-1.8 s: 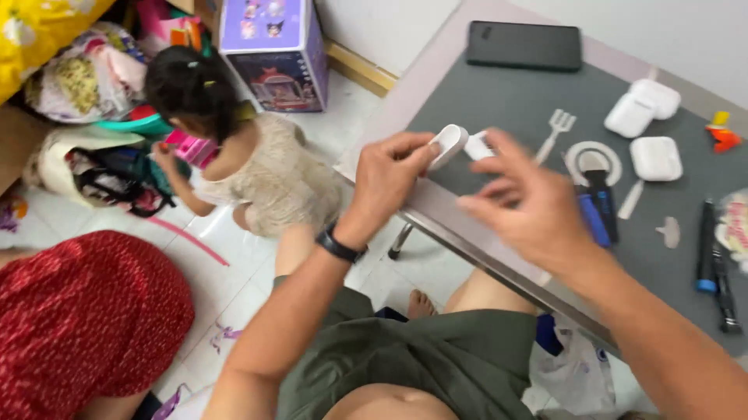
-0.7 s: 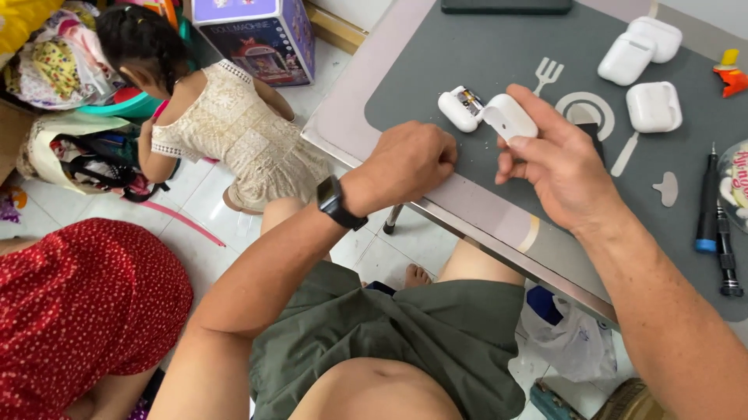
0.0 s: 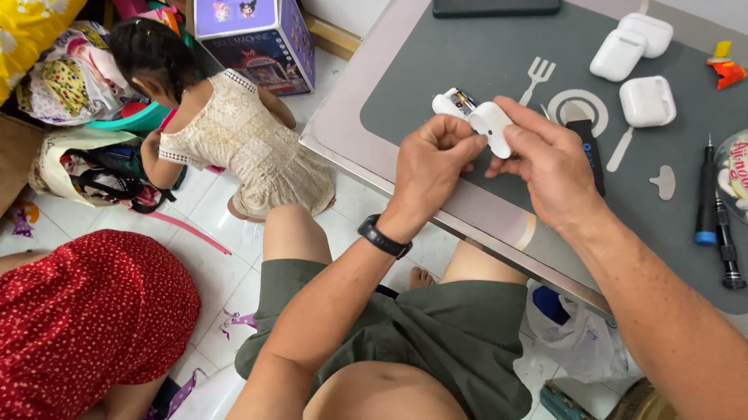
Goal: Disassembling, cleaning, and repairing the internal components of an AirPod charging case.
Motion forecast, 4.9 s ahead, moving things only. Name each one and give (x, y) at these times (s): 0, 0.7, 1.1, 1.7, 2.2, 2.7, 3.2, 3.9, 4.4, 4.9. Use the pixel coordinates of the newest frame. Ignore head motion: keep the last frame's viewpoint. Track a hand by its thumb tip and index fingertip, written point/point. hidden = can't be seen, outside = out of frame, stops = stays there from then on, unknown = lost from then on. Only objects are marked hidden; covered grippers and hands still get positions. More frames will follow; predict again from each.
white charging case outer shell: (493, 127) (488, 126) (493, 127) (525, 104) (518, 114) (511, 115) (507, 118) (504, 117) (502, 119) (501, 125)
white charging case lid with inner electronics: (453, 105) (453, 105) (453, 105) (453, 105) (455, 123) (425, 94) (443, 112) (488, 132) stops
left hand: (480, 143)/(476, 138) (482, 133)/(479, 115) (479, 133)/(484, 115) (463, 142)/(441, 76) (450, 156)/(453, 88) (397, 80)/(433, 97) (437, 124)/(444, 97) (497, 165)/(482, 107) stops
right hand: (507, 127)/(501, 97) (508, 132)/(492, 106) (514, 130)/(496, 109) (543, 111)/(535, 89) (540, 113)/(529, 92) (533, 116)/(523, 93) (532, 116)/(517, 105) (524, 122)/(510, 105) (517, 125)/(508, 103) (516, 129)/(504, 108)

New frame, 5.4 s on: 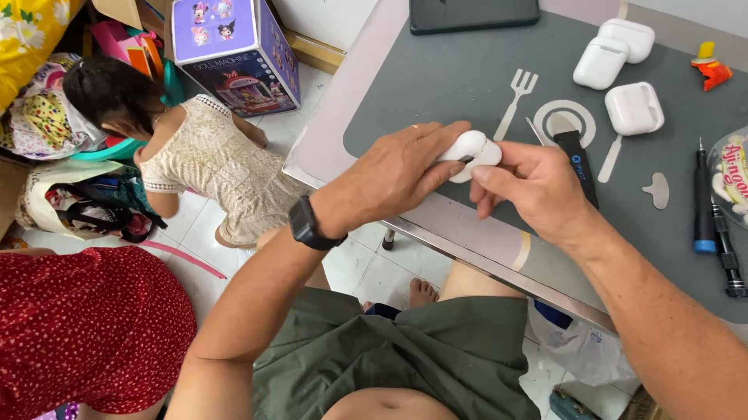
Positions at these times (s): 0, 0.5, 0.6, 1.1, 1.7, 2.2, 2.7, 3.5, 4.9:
white charging case lid with inner electronics: (464, 148) (475, 134) (472, 136) (471, 142) (467, 143) (462, 141) (460, 144) (463, 153) (476, 153)
left hand: (460, 164)/(469, 123) (468, 176)/(485, 108) (475, 203)/(489, 102) (482, 203)/(484, 112) (477, 195)/(482, 117) (470, 190)/(473, 110) (469, 196)/(472, 116) (473, 188)/(466, 123) (493, 177)/(494, 113)
right hand: (481, 173)/(472, 153) (498, 155)/(476, 159) (499, 153)/(475, 153) (493, 164)/(473, 159) (488, 163)/(471, 161) (489, 159)/(470, 153) (484, 162)/(469, 161) (488, 165)/(471, 160) (490, 166)/(480, 151)

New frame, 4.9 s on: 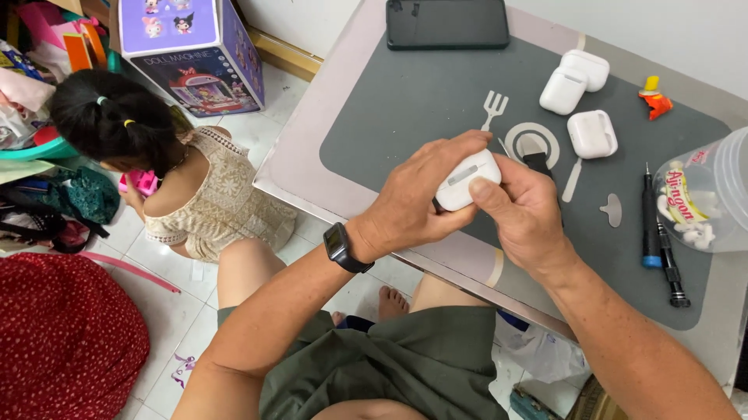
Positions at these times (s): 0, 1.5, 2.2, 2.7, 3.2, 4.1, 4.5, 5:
white charging case outer shell: (471, 184) (443, 192) (438, 196) (431, 191) (440, 188) (437, 186) (437, 195) (443, 187)
white charging case lid with inner electronics: (463, 170) (445, 175) (439, 185) (432, 173) (440, 175) stops
left hand: (480, 194)/(484, 135) (425, 165)/(418, 189) (417, 178)/(429, 171) (416, 182)/(422, 160) (415, 191)/(423, 161) (420, 200)/(427, 174) (406, 174)/(417, 164) (401, 173)/(412, 162)
right hand: (476, 183)/(464, 167) (445, 209)/(461, 132) (439, 216)/(452, 145) (439, 212)/(451, 144) (440, 212)/(450, 139) (442, 202)/(440, 173) (431, 213)/(432, 188) (434, 207)/(430, 192)

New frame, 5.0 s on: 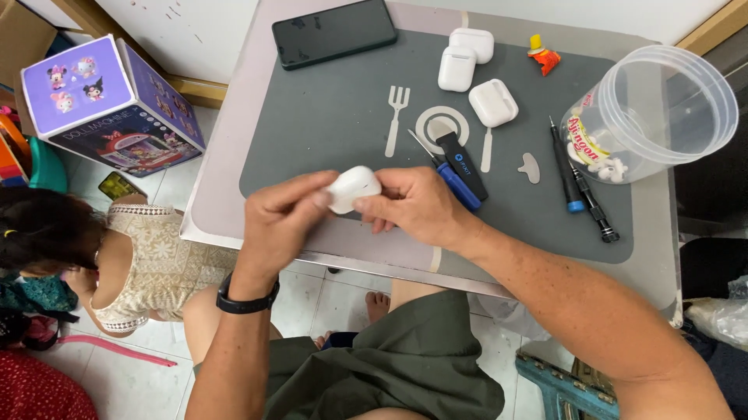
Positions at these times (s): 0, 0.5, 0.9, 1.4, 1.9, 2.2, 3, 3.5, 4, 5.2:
white charging case outer shell: (355, 192) (351, 174) (336, 176) (316, 173) (316, 173) (316, 173) (352, 180) (357, 193) (351, 196) (366, 178)
white charging case lid with inner electronics: (347, 182) (344, 160) (329, 163) (311, 167) (311, 167) (311, 167) (347, 163) (347, 176) (343, 175) (351, 165)
white AirPods Pro charging case: (493, 103) (497, 92) (416, 126) (334, 195) (340, 193) (347, 194) (466, 125) stops
left hand: (319, 187)/(329, 174) (339, 174)/(334, 152) (334, 182)/(316, 144) (317, 179)/(322, 158) (320, 186)/(329, 166) (341, 204)/(346, 180) (362, 200)/(347, 151) (337, 194)/(342, 168) (335, 183)/(339, 157) (372, 184)/(377, 181)
right hand: (358, 212)/(353, 198) (485, 88)/(521, 71) (434, 142)/(433, 88) (371, 213)/(364, 191) (375, 206)/(372, 187) (376, 204)/(367, 164) (404, 185)/(409, 152) (370, 202)/(362, 190) (367, 209)/(363, 205) (394, 153)/(391, 186)

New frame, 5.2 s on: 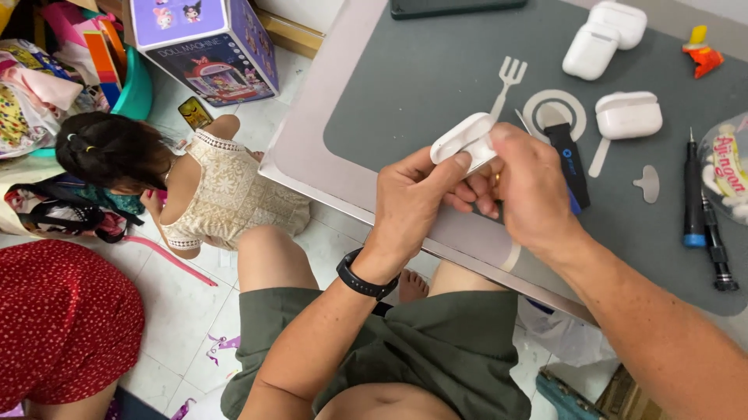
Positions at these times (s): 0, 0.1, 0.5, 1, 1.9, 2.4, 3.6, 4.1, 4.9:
white charging case outer shell: (471, 153) (474, 156) (452, 155) (451, 160) (507, 142) (511, 111) (504, 107) (523, 130) (529, 98)
white charging case lid with inner electronics: (459, 134) (459, 137) (441, 131) (445, 143) (483, 134) (493, 100) (506, 94) (525, 100) (535, 71)
left hand: (470, 161)/(473, 159) (461, 158)/(468, 156) (424, 149)/(430, 110) (430, 150)/(428, 121) (462, 151)/(481, 90) (467, 143)/(508, 73) (486, 128)/(508, 79) (495, 115)/(526, 78) (510, 71)/(529, 55)
right hand: (501, 132)/(488, 167) (505, 122)/(482, 163) (481, 143)/(465, 147) (462, 164)/(457, 155) (499, 169)/(506, 147) (497, 157)/(509, 124) (496, 124)/(508, 93) (512, 148)/(514, 135) (516, 119)/(523, 94)

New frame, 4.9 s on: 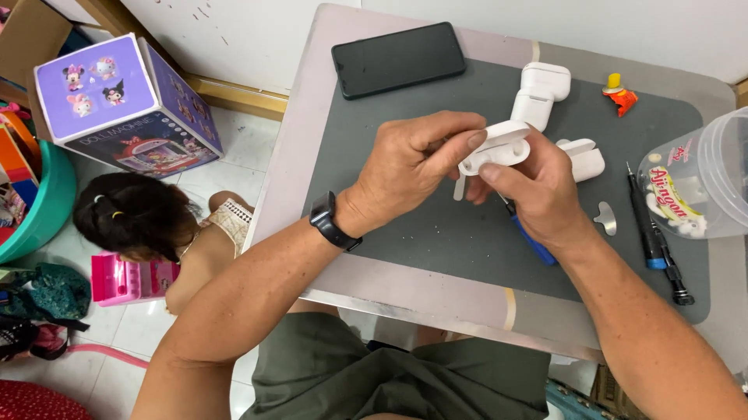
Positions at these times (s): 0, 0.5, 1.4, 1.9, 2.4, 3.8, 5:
white charging case outer shell: (497, 155) (507, 161) (505, 154) (501, 156) (493, 146) (462, 158) (437, 156)
white charging case lid with inner electronics: (497, 133) (508, 136) (505, 129) (505, 131) (495, 129) (462, 143) (435, 131)
left hand: (474, 134)/(487, 119) (481, 136)/(498, 123) (478, 130)/(489, 117) (478, 131)/(492, 121) (468, 130)/(485, 117) (457, 157)/(469, 134) (413, 125)/(422, 119)
right hand: (484, 167)/(483, 143) (477, 165)/(493, 152) (502, 152)/(488, 152) (511, 147)/(485, 151) (472, 165)/(465, 150) (445, 179)/(446, 160) (443, 179)/(437, 162)

